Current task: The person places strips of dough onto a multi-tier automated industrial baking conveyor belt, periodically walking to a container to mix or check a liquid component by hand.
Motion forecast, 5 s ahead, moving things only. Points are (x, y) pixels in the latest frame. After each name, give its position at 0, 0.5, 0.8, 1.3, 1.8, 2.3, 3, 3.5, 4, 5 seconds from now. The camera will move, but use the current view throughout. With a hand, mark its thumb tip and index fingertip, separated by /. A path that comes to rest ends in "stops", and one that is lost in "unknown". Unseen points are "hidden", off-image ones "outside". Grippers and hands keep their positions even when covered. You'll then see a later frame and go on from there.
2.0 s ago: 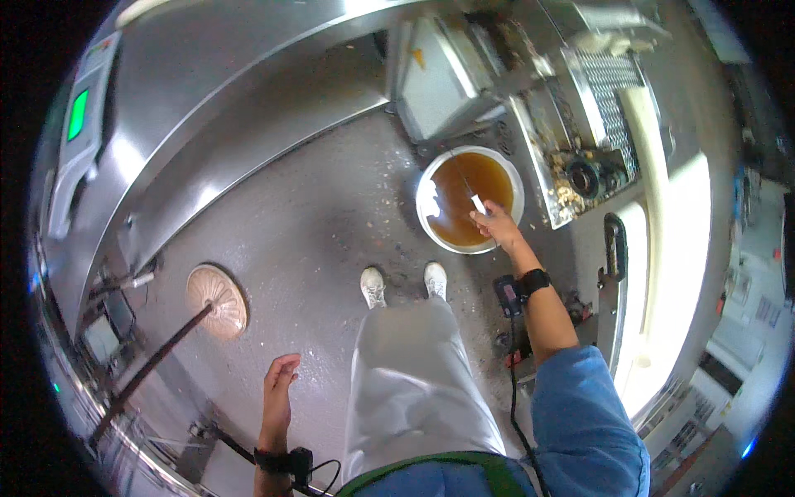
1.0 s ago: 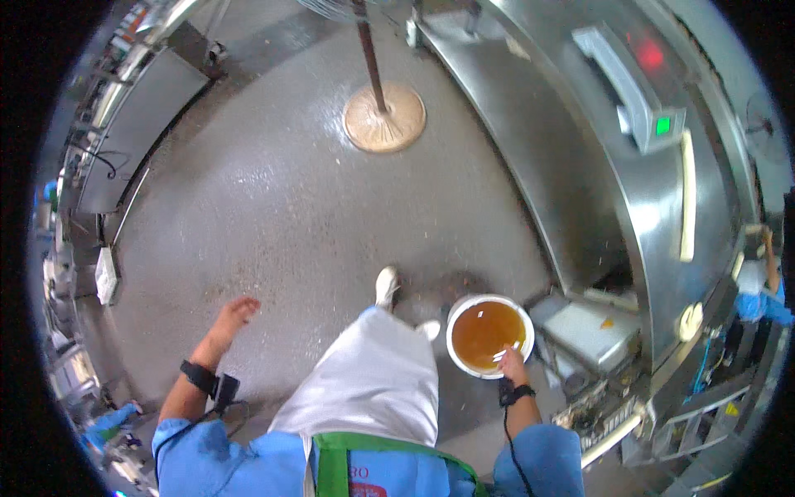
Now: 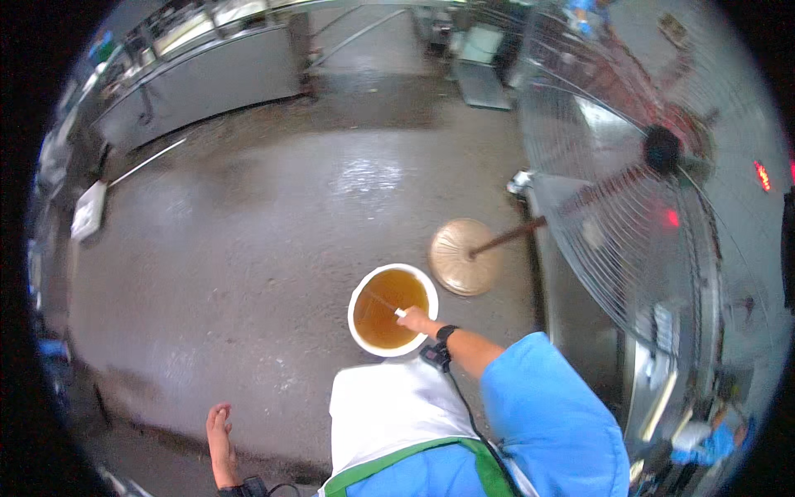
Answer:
white bucket of brown liquid: (393, 309) (345, 231) (330, 198) (334, 144) (402, 95) (480, 115) (509, 92) (506, 64) (498, 54) (503, 57)
left hand: (221, 411)/(228, 409) (214, 391)/(224, 392) (203, 356)/(213, 359) (178, 249)/(187, 261) (242, 59)/(242, 69) outside outside outside outside outside
right hand: (399, 321)/(404, 323) (340, 231)/(348, 231) (331, 196)/(338, 199) (332, 142)/(337, 144) (398, 91)/(402, 97) (480, 114)/(484, 121) (514, 92)/(516, 101) (511, 66)/(515, 72) (507, 56)/(506, 58) (556, 67)/(556, 70)

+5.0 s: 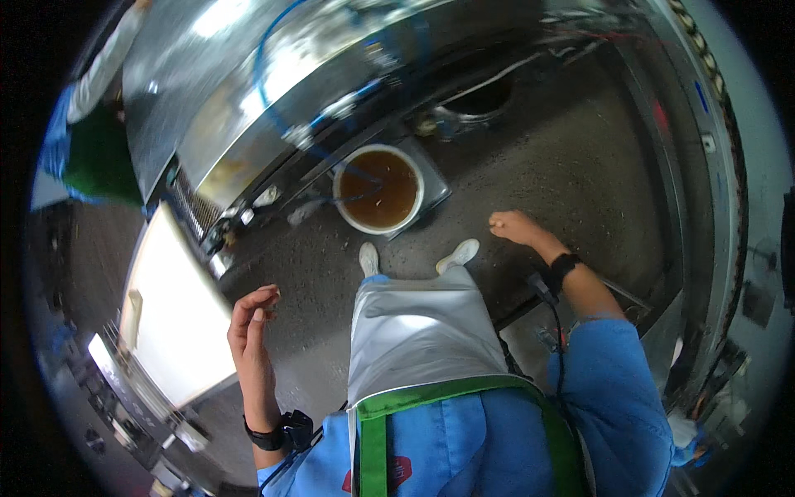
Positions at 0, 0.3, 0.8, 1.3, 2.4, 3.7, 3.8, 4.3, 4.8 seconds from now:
left hand: (260, 309)/(270, 296) (567, 212)/(564, 203) (712, 130)/(707, 123) (755, 191)/(752, 191) (749, 297)/(747, 300) (743, 322)/(741, 325) (742, 327)/(740, 330) (742, 331)/(739, 332) (746, 323)/(743, 323)
right hand: (491, 233)/(492, 226) (607, 251)/(607, 250) (682, 282)/(683, 277) (677, 327)/(676, 326) (677, 371)/(673, 371) (682, 374)/(679, 375) stops

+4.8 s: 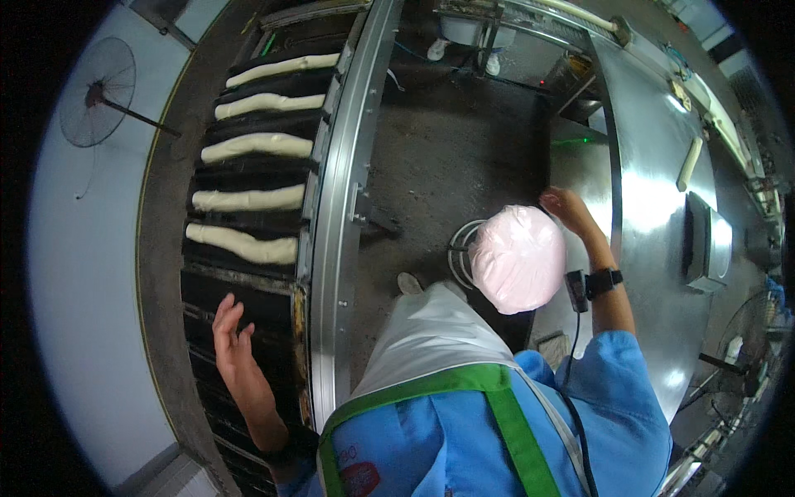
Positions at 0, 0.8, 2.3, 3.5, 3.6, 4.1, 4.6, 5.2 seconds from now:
dough strip: (689, 164) (689, 164) (689, 164) (680, 158) (673, 131) (658, 139) (661, 115) outside
left hand: (242, 331)/(244, 309) (225, 105)/(223, 102) outside outside outside outside outside outside
right hand: (545, 205)/(546, 203) (504, 57)/(508, 59) (659, 154)/(670, 159) (665, 158)/(667, 162) (664, 132)/(664, 135) (655, 142)/(650, 149) (662, 106)/(658, 110) outside

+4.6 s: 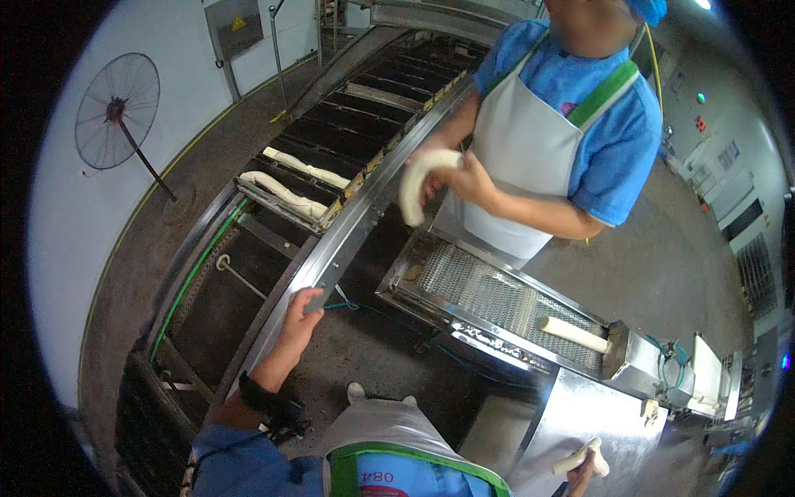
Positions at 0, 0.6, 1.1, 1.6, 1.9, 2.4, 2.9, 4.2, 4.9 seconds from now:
dough strip: (586, 456) (582, 371) (453, 353) (620, 480) (620, 431) stops
dough strip: hidden hidden hidden (598, 351) (598, 351) (586, 347) (533, 329) (259, 216) hidden
left hand: (320, 312)/(321, 293) (285, 262)/(267, 242) (251, 302)/(239, 282) (234, 285)/(222, 275) (220, 285)/(210, 278) (238, 335)/(210, 324) (255, 341)/(225, 319) (252, 345)/(227, 327) (479, 274)/(482, 248)
right hand: (592, 450)/(586, 449) (601, 405)/(584, 396) (496, 425)/(477, 373) (625, 491)/(631, 475) (586, 398)/(595, 386) (609, 360)/(612, 350) (551, 312)/(555, 308) (301, 269)/(281, 251) (589, 403)/(594, 407)

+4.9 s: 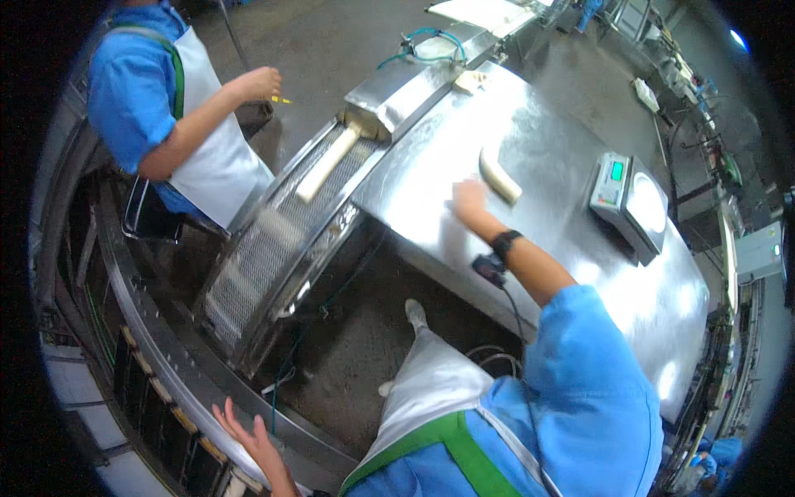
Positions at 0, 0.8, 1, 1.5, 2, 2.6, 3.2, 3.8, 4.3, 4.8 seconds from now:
dough strip: (497, 176) (493, 118) (505, 113) (528, 130) (528, 130) (528, 130) (528, 130) hidden hidden hidden
dough strip: (329, 162) (329, 162) (329, 162) (329, 162) (242, 258) (200, 203) (431, 157) (436, 156) (304, 114) (155, 233)
dough strip: hidden hidden hidden (345, 152) (345, 152) (345, 152) (328, 174) (294, 195) (158, 287) (146, 423)
left hand: (254, 415)/(227, 401) (281, 289)/(267, 274) (274, 291)/(262, 274) (276, 340)/(260, 329) (233, 449)/(230, 440) (205, 336)/(203, 324) (322, 197)/(316, 184) (266, 181)/(280, 178) (133, 294)/(132, 286) (142, 415)/(142, 409)
right hand: (447, 205)/(455, 196) (495, 130)/(500, 116) (512, 129)/(519, 114) (371, 176)/(351, 163) (271, 238)/(264, 234) (225, 211)/(228, 201) (445, 176)/(452, 161) (448, 139)/(445, 134) (343, 88)/(340, 88) (167, 200)/(171, 192)

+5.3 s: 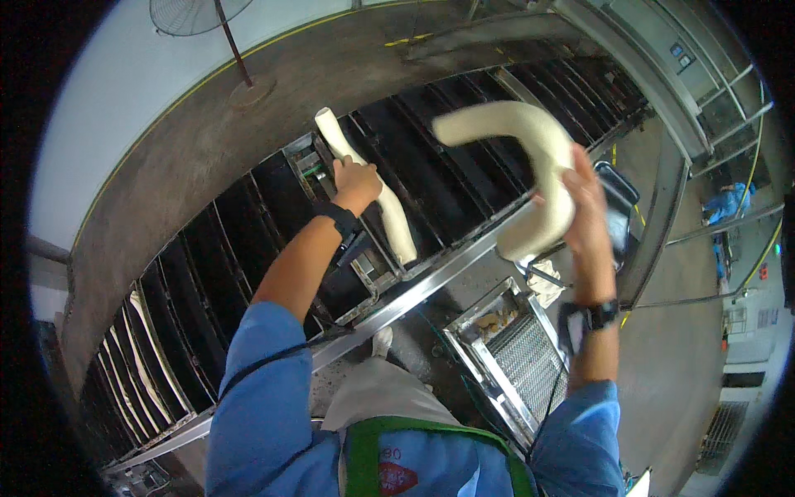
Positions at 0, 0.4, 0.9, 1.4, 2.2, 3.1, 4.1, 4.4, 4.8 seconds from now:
dough strip: (547, 155) (392, 161) (381, 192) stops
dough strip: (370, 184) (362, 205) (377, 207) (338, 219) (333, 221) (380, 211) (350, 207) (349, 210) (372, 222)
dough strip: (583, 459) (583, 459) (583, 459) (548, 399) (456, 174) (428, 175) stops
dough strip: hidden hidden hidden hidden hidden (554, 420) (509, 143) (458, 160) (458, 160)
left hand: (370, 179)/(372, 171) (360, 221)/(364, 191) (373, 243)/(382, 241) (383, 271)/(366, 271) (388, 286)/(374, 275) (389, 246)/(376, 249) (398, 273)/(386, 261) (391, 273)/(379, 261) (377, 248)/(371, 243)
right hand: (563, 173)/(554, 148) (412, 228)/(424, 203) (486, 304)/(491, 286) (563, 433)/(574, 421) (484, 177)/(490, 172) (567, 447)/(576, 441) (528, 161)/(534, 160) (534, 245)/(537, 237) (554, 395)/(556, 396)

